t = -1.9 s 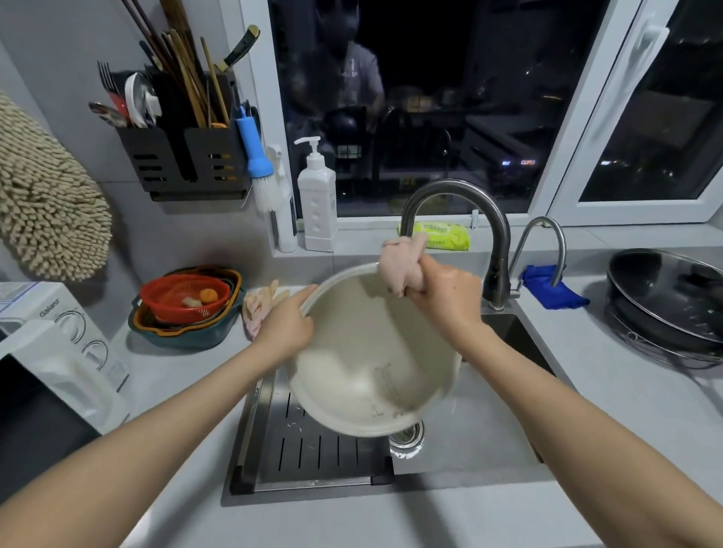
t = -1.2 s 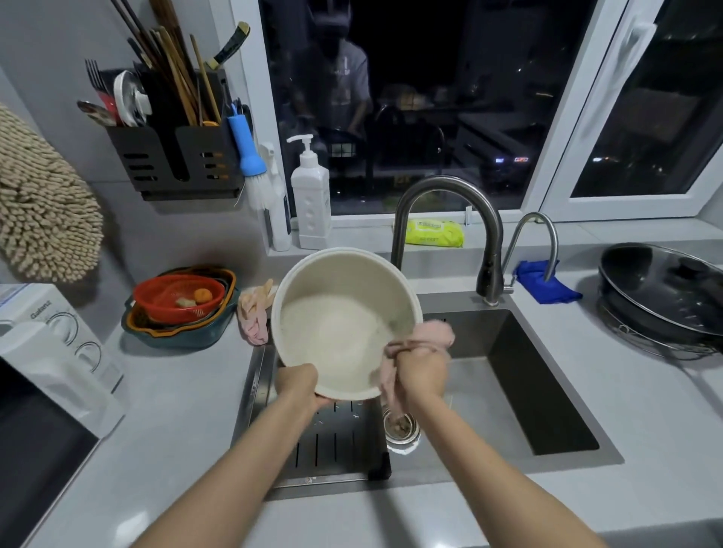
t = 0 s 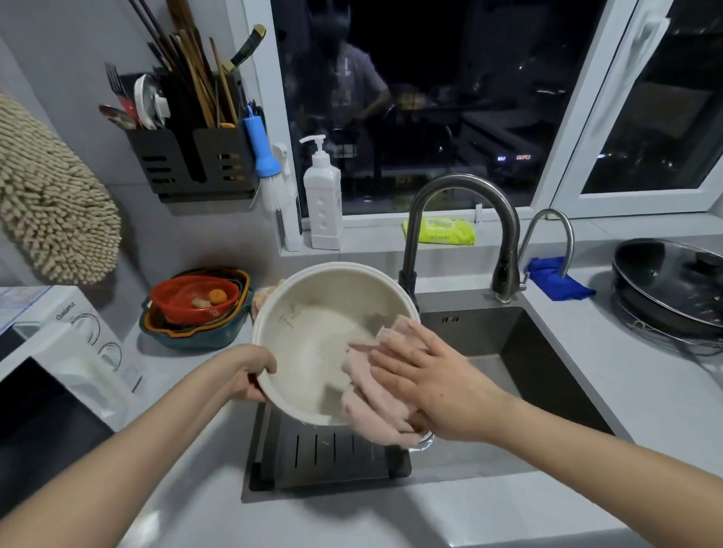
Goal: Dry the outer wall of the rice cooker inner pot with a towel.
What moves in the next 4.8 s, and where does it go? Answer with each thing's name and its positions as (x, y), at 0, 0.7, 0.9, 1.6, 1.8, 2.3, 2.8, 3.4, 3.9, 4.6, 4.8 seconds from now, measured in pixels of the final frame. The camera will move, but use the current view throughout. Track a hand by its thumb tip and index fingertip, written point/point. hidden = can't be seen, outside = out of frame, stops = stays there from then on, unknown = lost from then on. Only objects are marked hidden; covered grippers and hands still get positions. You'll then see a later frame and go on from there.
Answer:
blue rice cooker inner pot with cream interior: (337, 343) (401, 370) (386, 412) outside outside hidden hidden hidden hidden hidden hidden
pink towel: (378, 386) (432, 308) (423, 284) outside outside hidden hidden hidden hidden hidden hidden
left hand: (271, 377)/(270, 368) (377, 335)/(339, 355) (394, 331)/(374, 372) unknown
right hand: (405, 399)/(380, 370) (451, 332)/(447, 322) (438, 314)/(426, 302) outside unknown

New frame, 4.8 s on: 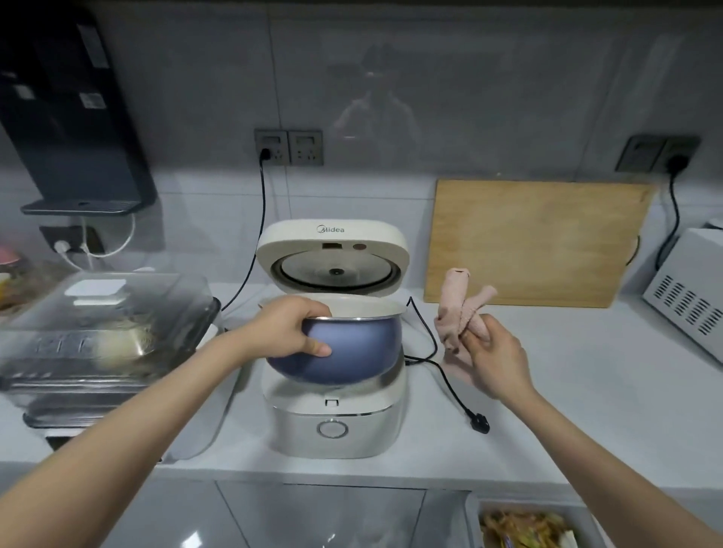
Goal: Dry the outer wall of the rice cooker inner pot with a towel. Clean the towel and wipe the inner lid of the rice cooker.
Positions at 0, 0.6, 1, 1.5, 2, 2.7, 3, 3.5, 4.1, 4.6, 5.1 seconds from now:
pink towel: (461, 313) (440, 312) (428, 327) (434, 341) (421, 343) (515, 374) (681, 438) outside hidden outside outside
left hand: (332, 350)/(315, 334) (346, 336)/(335, 321) (344, 357)/(332, 345) (347, 360)/(328, 364) (340, 367)/(328, 380) (523, 380)/(498, 364) (698, 453)/(666, 414) outside unknown
right hand: (464, 330)/(465, 338) (445, 323)/(443, 325) (434, 334)/(431, 335) (439, 348)/(438, 351) (428, 353)/(429, 357) (523, 388)/(527, 391) (680, 454)/(693, 458) outside unknown

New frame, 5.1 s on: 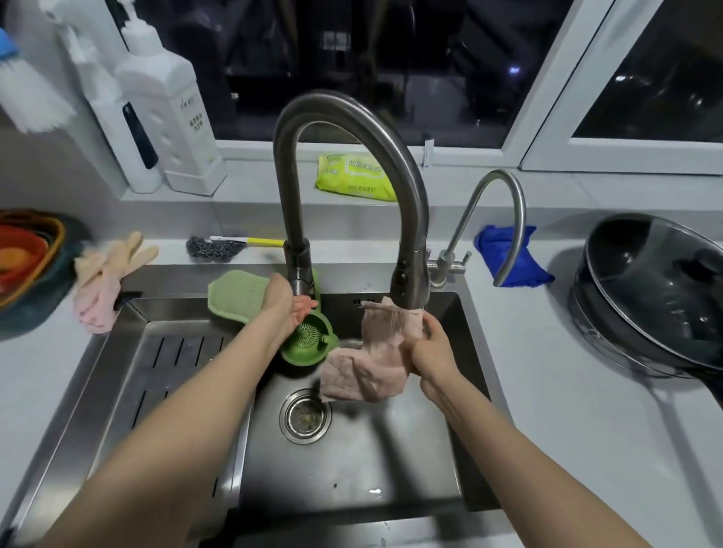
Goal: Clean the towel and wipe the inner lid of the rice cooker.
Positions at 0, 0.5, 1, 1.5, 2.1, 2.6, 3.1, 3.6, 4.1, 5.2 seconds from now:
pink towel: (373, 358) (387, 365) (393, 358) (391, 390) (391, 368) (406, 357) (391, 379) (392, 366) (392, 340) (365, 369)
left hand: (280, 280)/(312, 304) (374, 325)/(386, 360) (393, 342)/(390, 344) (387, 337)/(400, 359) (354, 353)/(356, 336) (389, 364)/(395, 353) (401, 338)/(406, 350) (390, 341)/(393, 315) (388, 311)/(398, 321) (375, 324)/(384, 323)
right hand: (405, 344)/(405, 310) (412, 341)/(412, 329) (399, 352)/(408, 353) (372, 372)/(376, 355) (437, 354)/(434, 350) (408, 359)/(418, 337) (391, 359)/(381, 372) (375, 370)/(376, 358) (383, 352)/(376, 347) (345, 348)/(350, 375)

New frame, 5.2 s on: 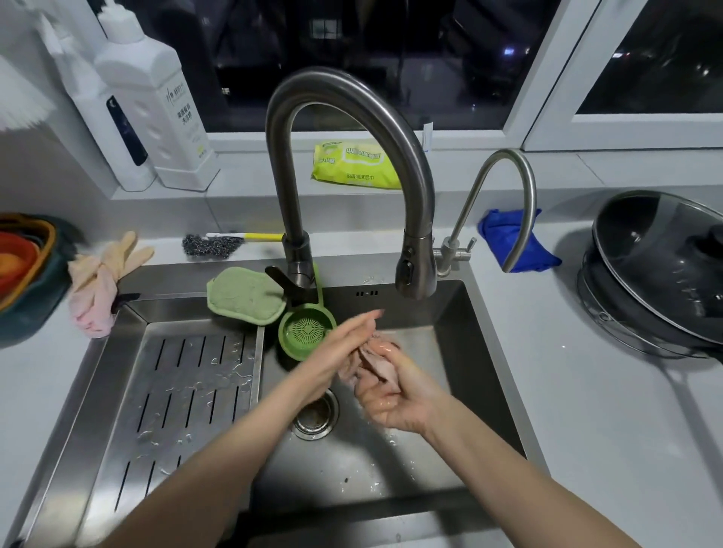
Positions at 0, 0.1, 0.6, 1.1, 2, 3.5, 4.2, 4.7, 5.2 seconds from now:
pink towel: (373, 364) (370, 372) (363, 376) (350, 399) hidden hidden hidden hidden hidden
left hand: (381, 317)/(390, 315) (384, 325)/(394, 336) (347, 330)/(364, 361) (369, 355)/(396, 343) (355, 363)/(355, 366) unknown
right hand: (352, 343)/(357, 371) (355, 344)/(361, 385) (346, 368)/(339, 385) (325, 404)/(342, 400) (362, 392)/(368, 388) unknown

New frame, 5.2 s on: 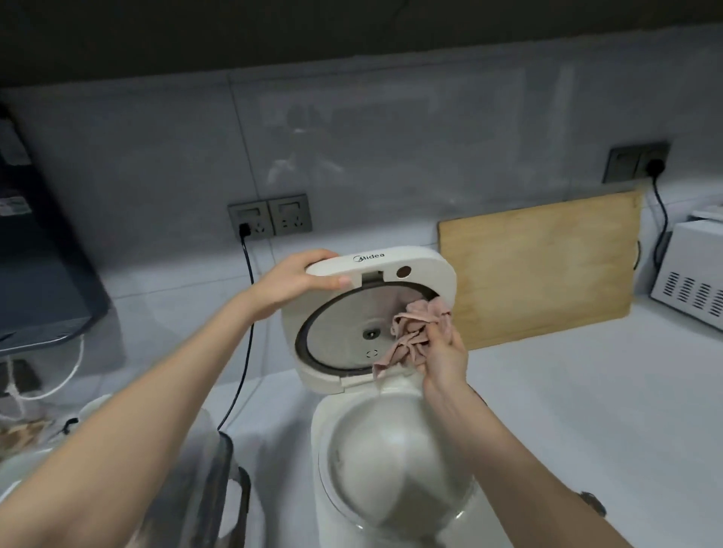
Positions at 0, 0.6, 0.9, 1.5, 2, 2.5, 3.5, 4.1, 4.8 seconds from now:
pink towel: (415, 333) (330, 334) (341, 342) (345, 331) (350, 304) (352, 307) (371, 291) (407, 329) (358, 376)
white rice cooker lid: (368, 320) (353, 317) (354, 314) (354, 314) (354, 308) stops
left hand: (353, 282)/(350, 268) (340, 263)/(339, 271) (340, 261)/(339, 267) (339, 255)/(338, 262) (337, 252)/(337, 261) (332, 247)/(329, 220) (325, 244)/(337, 232) stops
right hand: (425, 325)/(428, 316) (325, 338)/(336, 327) (330, 349)/(328, 348) (337, 367)/(330, 343) (345, 320)/(351, 309) (320, 322)/(337, 286) (364, 304)/(343, 280) (415, 354)/(396, 346) (358, 392)/(341, 377)

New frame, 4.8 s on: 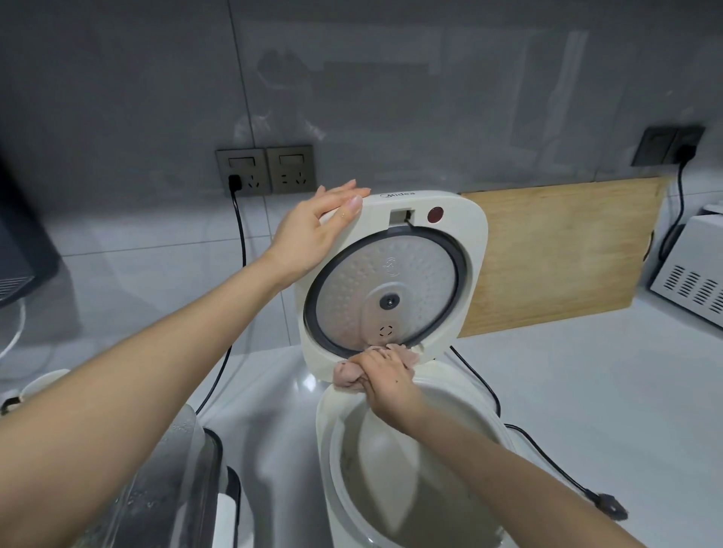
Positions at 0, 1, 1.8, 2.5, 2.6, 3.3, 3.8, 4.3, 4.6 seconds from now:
pink towel: (371, 365) (348, 358) (422, 349) (370, 305) (363, 331) (422, 318) (332, 333) (436, 273) (430, 313)
right hand: (370, 382)/(352, 365) (352, 340)/(348, 334) (413, 366)/(401, 360) (337, 345)/(330, 298) (358, 373)/(331, 332) (409, 332)/(432, 301) (346, 322)/(337, 316) (413, 283)/(428, 263) (406, 339)/(415, 307)

